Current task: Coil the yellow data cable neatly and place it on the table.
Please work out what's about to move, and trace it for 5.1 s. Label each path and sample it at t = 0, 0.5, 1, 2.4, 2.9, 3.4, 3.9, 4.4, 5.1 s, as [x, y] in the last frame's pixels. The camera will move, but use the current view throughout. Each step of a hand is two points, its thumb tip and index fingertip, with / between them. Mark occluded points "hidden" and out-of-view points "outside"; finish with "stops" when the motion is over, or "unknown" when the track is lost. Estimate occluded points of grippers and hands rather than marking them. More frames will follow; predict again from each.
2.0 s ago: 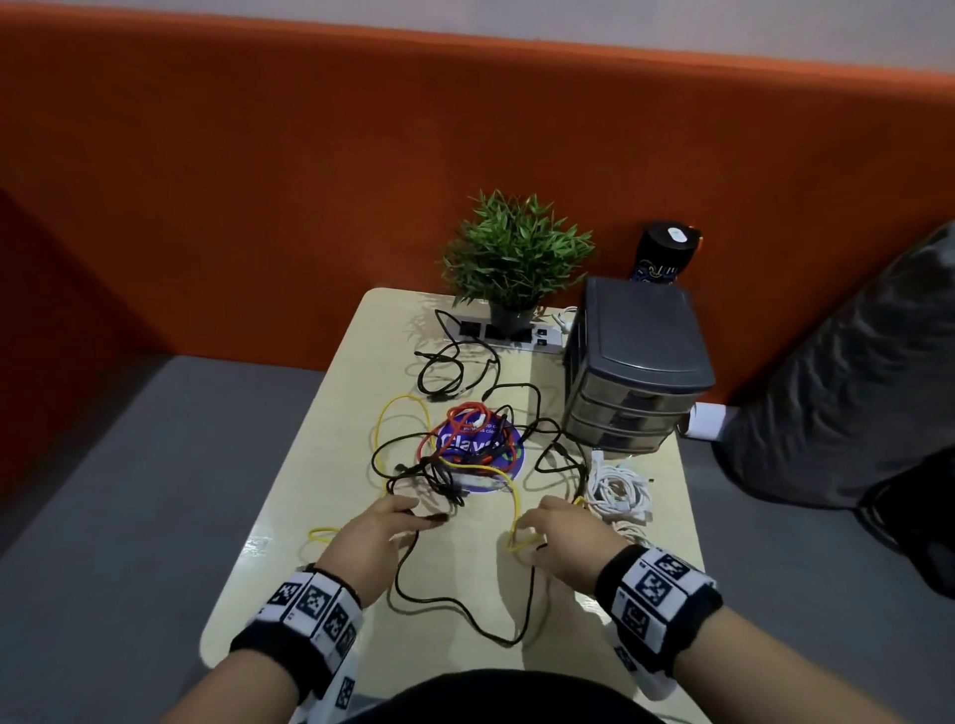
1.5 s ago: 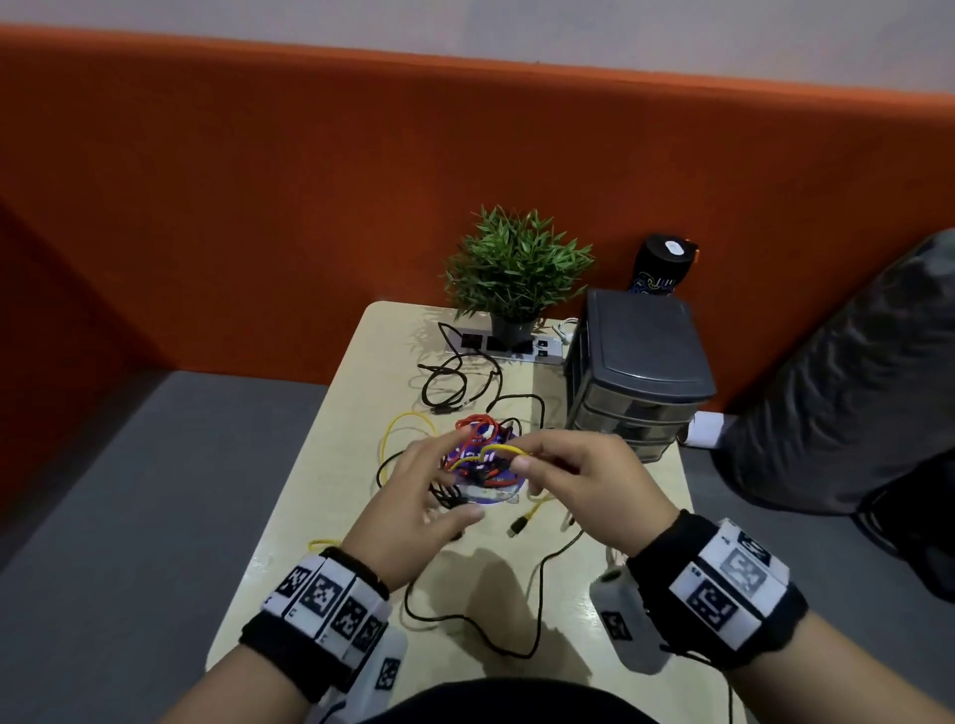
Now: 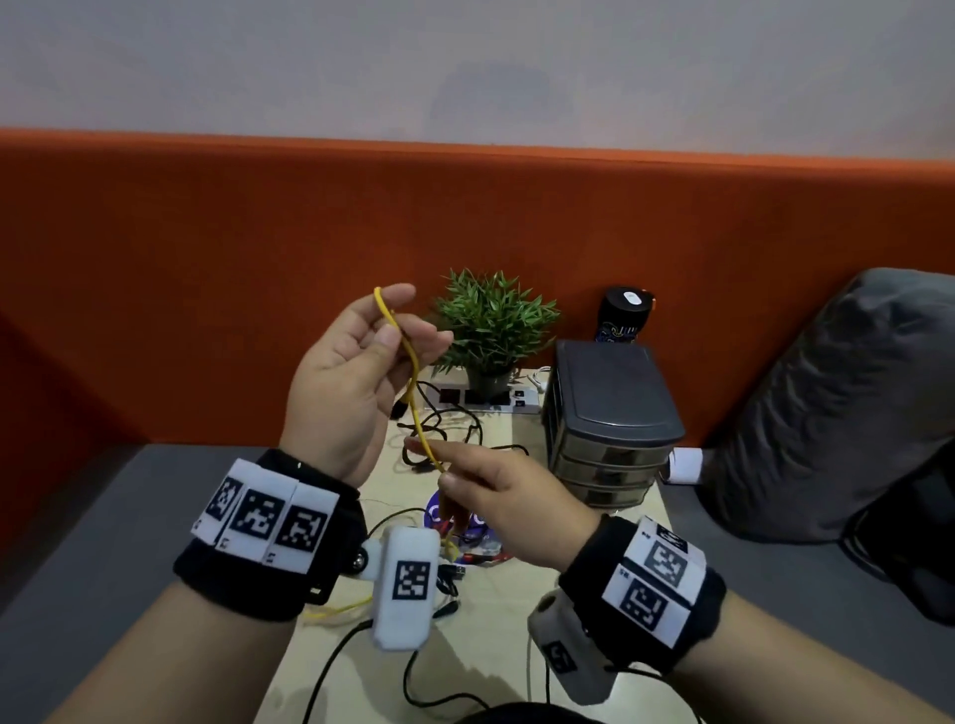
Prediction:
yellow data cable: [412, 373] [483, 410] [445, 365] [450, 382] [496, 409] [401, 345] [451, 396] [511, 456] [500, 432]
left hand: [388, 326]/[414, 295] [445, 409]/[486, 402] [437, 344]/[490, 332] [450, 386]/[481, 378] [467, 391]/[504, 435] [334, 307]/[398, 312] [452, 380]/[467, 407] [507, 422]/[508, 475] [504, 412]/[518, 428]
right hand: [441, 472]/[403, 442] [491, 410]/[466, 373] [459, 419]/[434, 428] [430, 497]/[415, 459] [518, 361]/[514, 351] [454, 470]/[414, 459] [490, 430]/[453, 430] [530, 394]/[516, 380] [506, 427]/[495, 421]

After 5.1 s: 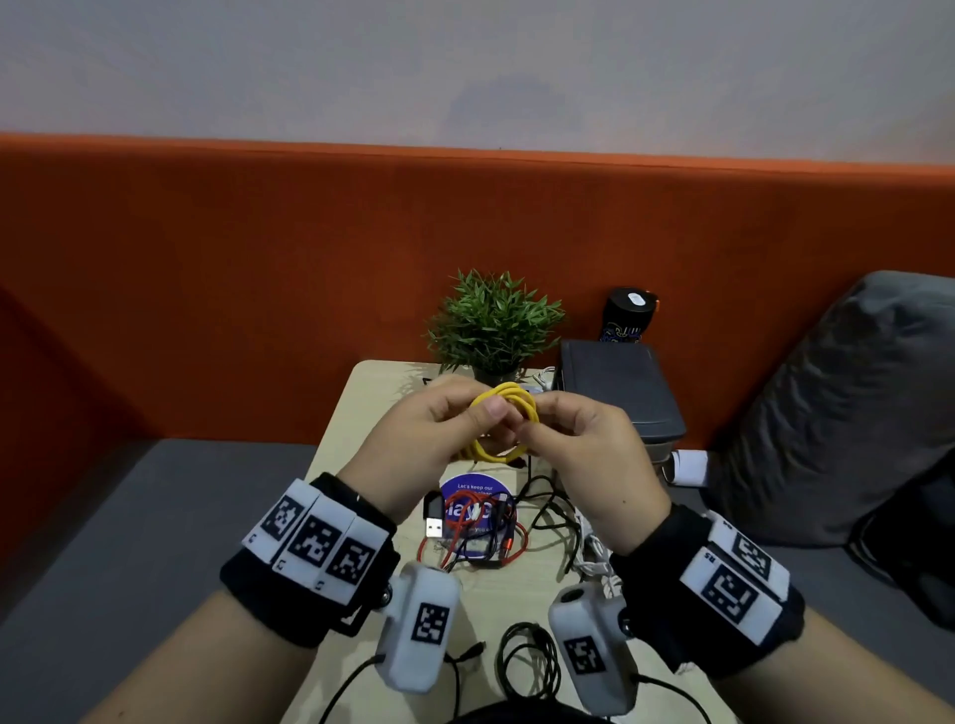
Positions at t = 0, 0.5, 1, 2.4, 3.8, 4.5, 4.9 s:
yellow data cable: [503, 419] [509, 443] [508, 446] [518, 437] [507, 422] [533, 400] [527, 394]
left hand: [506, 399]/[520, 416] [485, 415]/[492, 420] [490, 414]/[484, 414] [498, 410]/[498, 414] [488, 398]/[482, 416] [513, 395]/[516, 392] [506, 389]/[515, 384]
right hand: [509, 415]/[499, 409] [531, 460]/[492, 402] [519, 445]/[542, 434] [520, 442]/[518, 410] [532, 447]/[528, 409] [535, 410]/[521, 400] [525, 390]/[571, 343]

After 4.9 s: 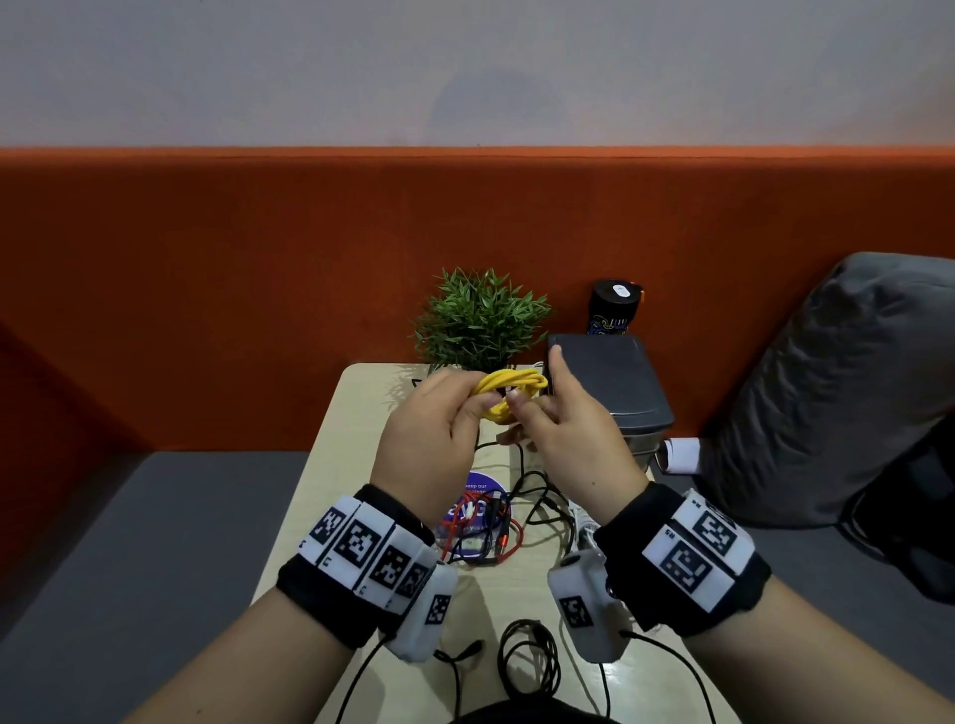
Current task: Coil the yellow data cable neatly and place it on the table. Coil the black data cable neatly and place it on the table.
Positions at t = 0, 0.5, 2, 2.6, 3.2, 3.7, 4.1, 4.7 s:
yellow data cable: [512, 391] [493, 379] [485, 394] [512, 456] [531, 565] [533, 564] [482, 602] [482, 602]
long black data cable: [534, 505] [534, 505] [534, 505] [534, 505] [534, 505] [437, 605] [457, 573] [475, 480]
coiled black cable bundle: [528, 658] [528, 658] [528, 658] [528, 658] [528, 658] [528, 658] [519, 663] [521, 573]
left hand: [489, 387]/[498, 382] [468, 377]/[490, 382] [475, 392]/[477, 367] [497, 483]/[489, 421] [444, 648]/[461, 625] [442, 624]/[451, 619] [447, 547]/[452, 540] [448, 499]/[445, 497]
right hand: [509, 387]/[554, 338] [499, 400]/[506, 399] [500, 407]/[503, 370] [525, 460]/[529, 454] [534, 560]/[546, 574] [554, 559]/[560, 553] [495, 681]/[496, 648] [523, 471]/[516, 482]

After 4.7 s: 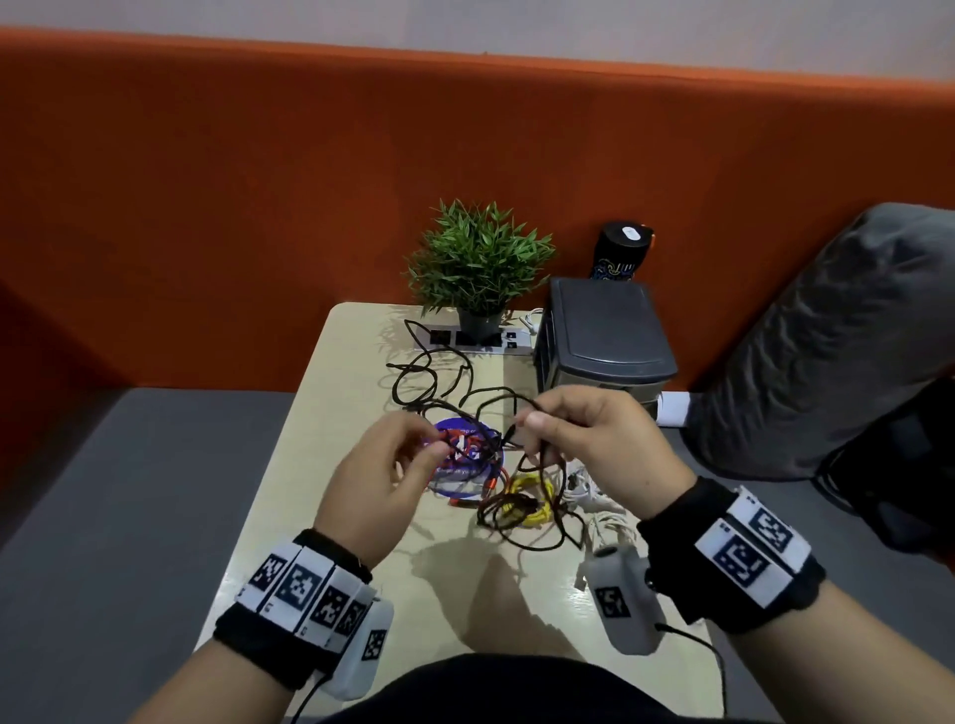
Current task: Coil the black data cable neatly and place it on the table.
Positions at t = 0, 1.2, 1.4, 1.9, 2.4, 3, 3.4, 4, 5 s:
long black data cable: [489, 418] [499, 422] [441, 447] [468, 372] [377, 431] [393, 435] [398, 409] [420, 382] [457, 375]
coiled black cable bundle: [522, 518] [482, 596] stops
left hand: [446, 442]/[443, 439] [446, 382]/[471, 400] [435, 355]/[461, 364] [414, 421]/[409, 451] [372, 359]/[400, 377] [392, 337]/[414, 358] [337, 310]/[363, 331] [269, 304]/[293, 321] [400, 412]/[436, 385]
right hand: [526, 416]/[519, 427] [562, 340]/[554, 345] [489, 435]/[479, 421] [610, 249]/[591, 265] [498, 377]/[488, 402] [421, 423]/[393, 393] [457, 365]/[458, 389] [572, 304]/[556, 325] [570, 315]/[547, 341]

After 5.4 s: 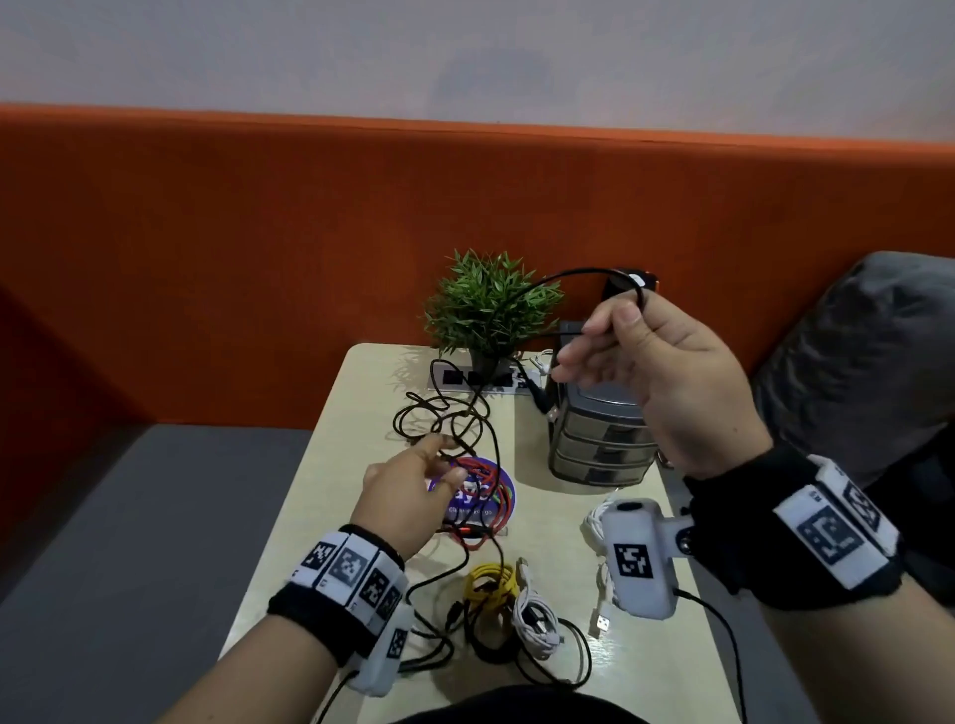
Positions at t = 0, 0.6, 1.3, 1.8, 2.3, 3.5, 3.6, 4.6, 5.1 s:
long black data cable: [482, 396] [463, 378] [417, 436] [455, 437] [457, 448] [439, 402] [437, 416] [444, 398] [503, 403]
left hand: [459, 462]/[455, 436] [416, 418]/[423, 380] [351, 432]/[372, 442] [419, 407]/[439, 427] [457, 396]/[496, 374] [436, 372]/[463, 343] [429, 378]/[466, 353] [444, 369]/[480, 352] [485, 406]/[515, 433]
right hand: [619, 304]/[587, 335] [648, 295]/[611, 317] [641, 324]/[616, 331] [503, 396]/[490, 434] [456, 425]/[458, 458] [458, 440]/[434, 415] [447, 469]/[426, 448] [458, 461]/[437, 432] [557, 342]/[538, 366]

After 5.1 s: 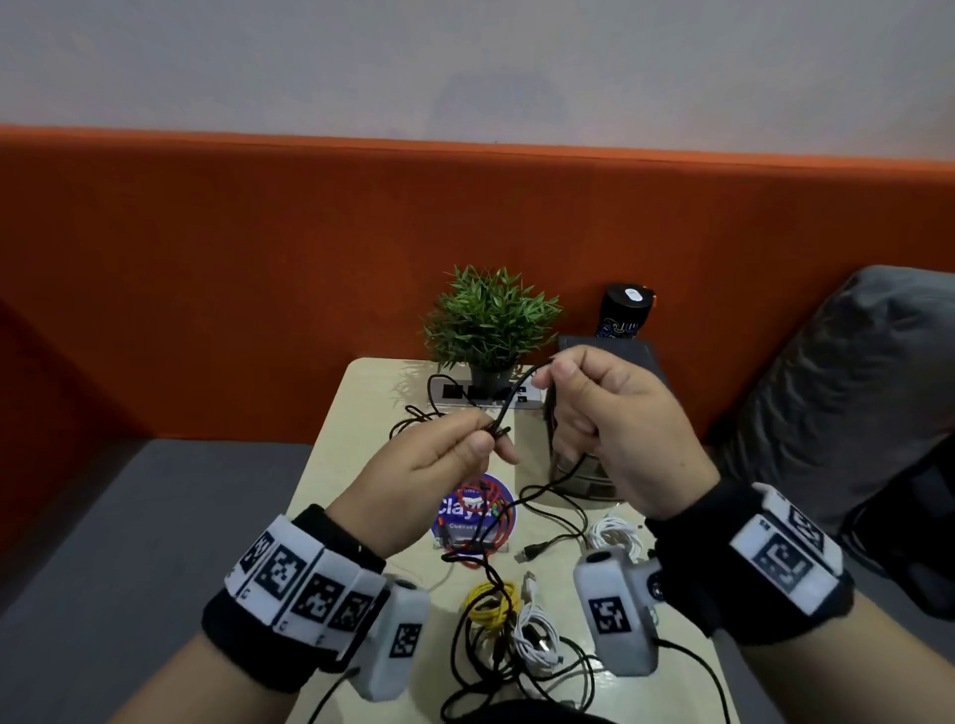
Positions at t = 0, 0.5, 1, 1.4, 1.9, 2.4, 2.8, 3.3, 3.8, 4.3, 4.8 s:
long black data cable: [503, 422] [432, 386] [505, 441] [457, 380] [508, 427] [430, 357] [492, 445] [460, 387] [500, 396] [485, 443] [477, 363]
left hand: [485, 425]/[515, 452] [430, 365]/[470, 339] [510, 450]/[525, 474] [462, 380]/[495, 354] [514, 442]/[508, 453] [440, 358]/[468, 339] [515, 465]/[506, 467] [476, 398]/[488, 399] [516, 409]/[531, 409] [517, 475]/[481, 456] [493, 382]/[512, 358]
right hand: [556, 362]/[537, 385] [446, 473]/[423, 464] [543, 388]/[550, 401] [470, 477]/[448, 457] [541, 438]/[539, 448] [462, 481]/[441, 493] [531, 409]/[531, 421] [463, 520]/[473, 534] [515, 402]/[504, 416] [517, 434]/[507, 444] [467, 480]/[459, 495]

